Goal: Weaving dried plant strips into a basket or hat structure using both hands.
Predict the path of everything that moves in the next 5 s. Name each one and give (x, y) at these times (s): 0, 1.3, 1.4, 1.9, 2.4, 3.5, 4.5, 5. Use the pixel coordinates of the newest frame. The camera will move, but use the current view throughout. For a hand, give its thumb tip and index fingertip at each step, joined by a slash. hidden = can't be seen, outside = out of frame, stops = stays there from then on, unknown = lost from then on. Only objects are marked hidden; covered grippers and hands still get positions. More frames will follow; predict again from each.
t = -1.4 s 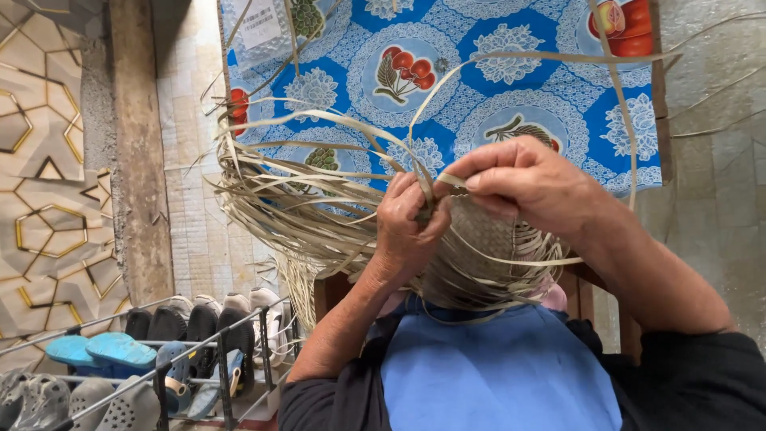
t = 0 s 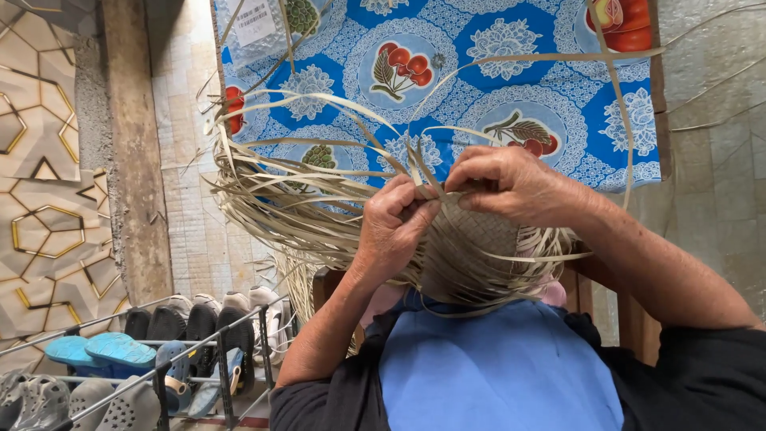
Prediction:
partly woven straw basket with loose strips: (464, 245) (474, 238) (475, 237) (477, 234) (477, 235) (470, 239) (463, 242) (464, 242)
left hand: (439, 200)/(437, 200) (430, 212)/(428, 220) (430, 214)/(426, 225) (431, 226)/(422, 238) (427, 227)/(419, 241) (426, 206)/(423, 214) (433, 201)/(425, 215) (425, 201)/(430, 205)
right hand: (457, 202)/(444, 195) (427, 199)/(442, 208) (425, 209)/(442, 213) (426, 214)/(439, 217) (425, 217)/(441, 219) (471, 209)/(447, 197) (439, 194)/(438, 190) (429, 196)/(433, 191)

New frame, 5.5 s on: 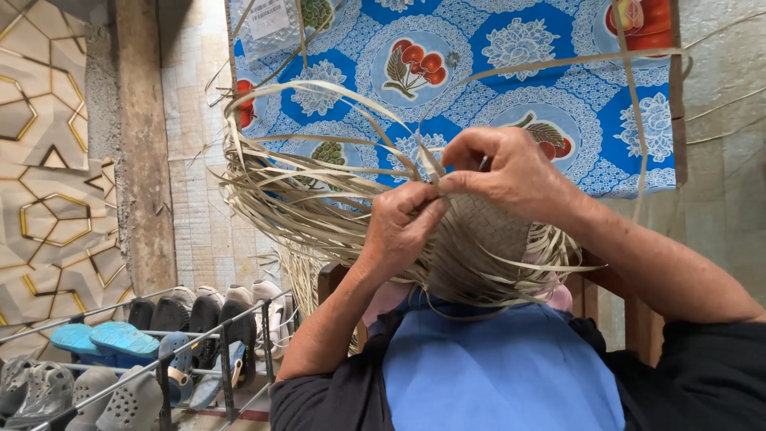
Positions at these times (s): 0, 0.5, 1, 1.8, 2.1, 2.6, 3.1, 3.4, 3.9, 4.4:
left hand: (446, 198)/(442, 205) (436, 193)/(445, 200) (442, 189)/(448, 191) (446, 190)/(450, 183) (450, 192)/(457, 189) (449, 194)/(454, 191) (452, 196)/(449, 199) (447, 187)/(447, 204) stops
right hand: (438, 181)/(442, 165) (447, 202)/(444, 195) (440, 243)/(466, 237) (489, 172)/(522, 186) (475, 221)/(474, 233) (479, 243)/(471, 232) (482, 209)/(448, 193) (458, 180)/(448, 171) (464, 206)/(460, 205) unknown

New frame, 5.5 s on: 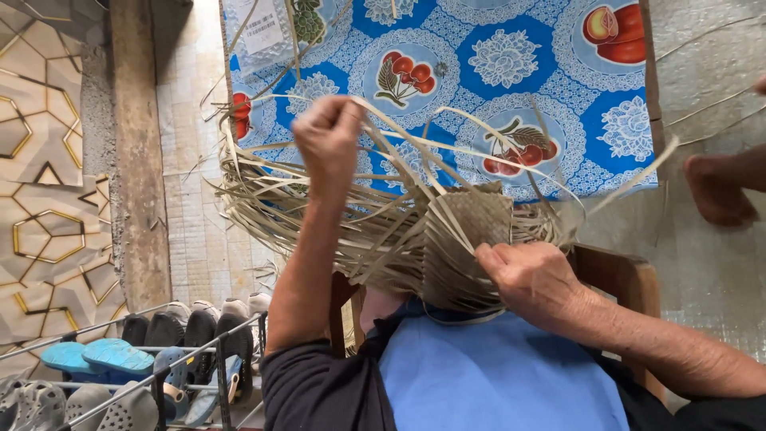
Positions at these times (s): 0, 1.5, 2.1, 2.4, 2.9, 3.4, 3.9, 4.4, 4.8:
left hand: (350, 105)/(364, 114) (427, 189)/(421, 189) (439, 193)/(435, 198) (446, 185)/(441, 188) (432, 149)/(429, 156) (440, 212)/(439, 210) (441, 202)/(440, 197) (450, 200)/(433, 188) (449, 184)/(441, 174)
right hand: (497, 260)/(487, 252) (449, 215)/(446, 203) (448, 218)/(446, 211) (447, 223)/(447, 215) (450, 227)/(447, 221) (450, 219)/(447, 213) (459, 219)/(452, 208) (457, 215)/(452, 207) (457, 208)/(456, 199)

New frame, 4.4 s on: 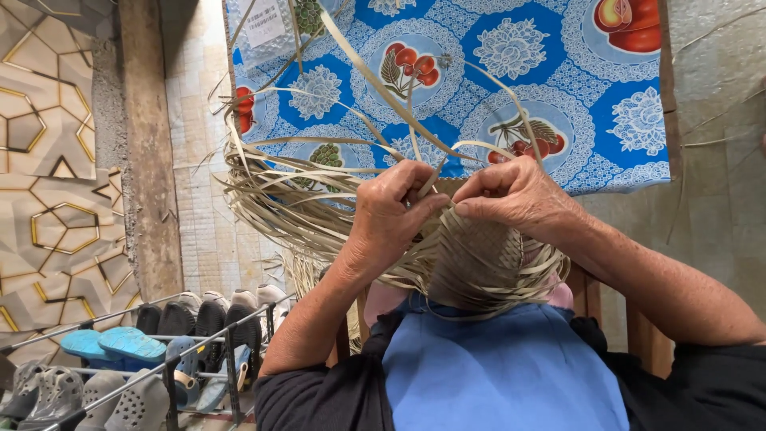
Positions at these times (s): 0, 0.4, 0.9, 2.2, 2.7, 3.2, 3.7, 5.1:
left hand: (450, 198)/(433, 186) (448, 182)/(439, 172) (446, 208)/(454, 206) (355, 203)/(330, 193) (443, 201)/(442, 201) (433, 196)/(437, 198) (439, 195)/(436, 208) (426, 210)/(426, 206)
right hand: (457, 213)/(453, 205) (458, 206)/(456, 197) (458, 208)/(458, 197) (453, 207)/(449, 208) (460, 198)/(458, 194) (460, 234)/(458, 228) (464, 189)/(438, 188) (467, 201)/(427, 187)

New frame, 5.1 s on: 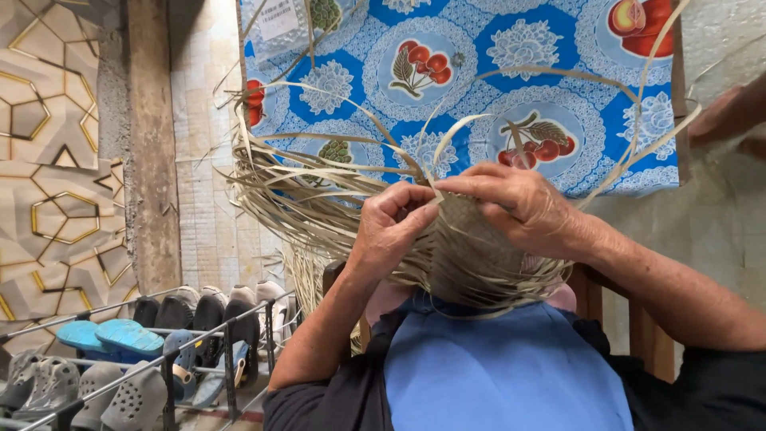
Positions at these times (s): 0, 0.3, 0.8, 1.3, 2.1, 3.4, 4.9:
right hand: (480, 200)/(442, 184) (460, 210)/(440, 196) (456, 213)/(447, 205) (452, 212)/(448, 202) (454, 209)/(452, 206) (449, 188)/(449, 201) (443, 187)/(447, 183)

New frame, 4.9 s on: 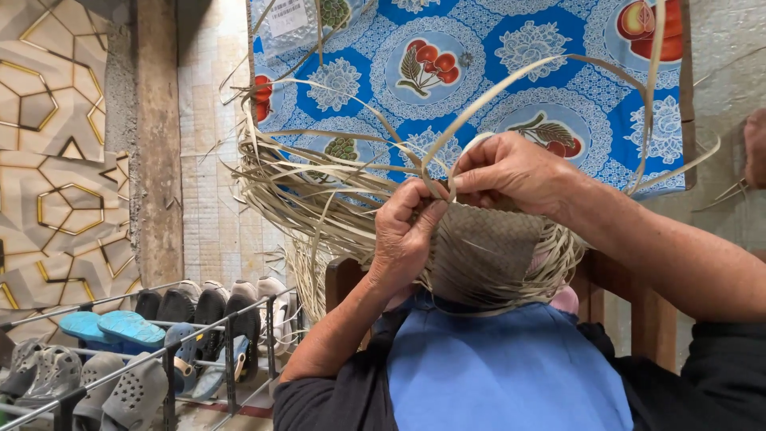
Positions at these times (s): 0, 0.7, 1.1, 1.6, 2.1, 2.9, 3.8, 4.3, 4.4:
partly woven straw basket with loose strips: (479, 249) (485, 246) (485, 242) (482, 239) (483, 241) (487, 240) (490, 245) (494, 243) (492, 238)
left hand: (448, 198)/(450, 200) (458, 198)/(457, 196) (453, 191)/(454, 190) (445, 189)/(443, 191) (446, 184)/(445, 200) (449, 207)/(448, 205) (456, 215)/(456, 215) (451, 208)/(454, 206) (447, 206)/(451, 203)
right hand: (448, 184)/(452, 180) (448, 179)/(451, 169) (472, 178)/(481, 170) (560, 161)/(550, 161) (468, 179)/(466, 179) (490, 206)/(465, 200) (460, 224)/(481, 218) (470, 195)/(476, 209) (488, 170)/(485, 196)

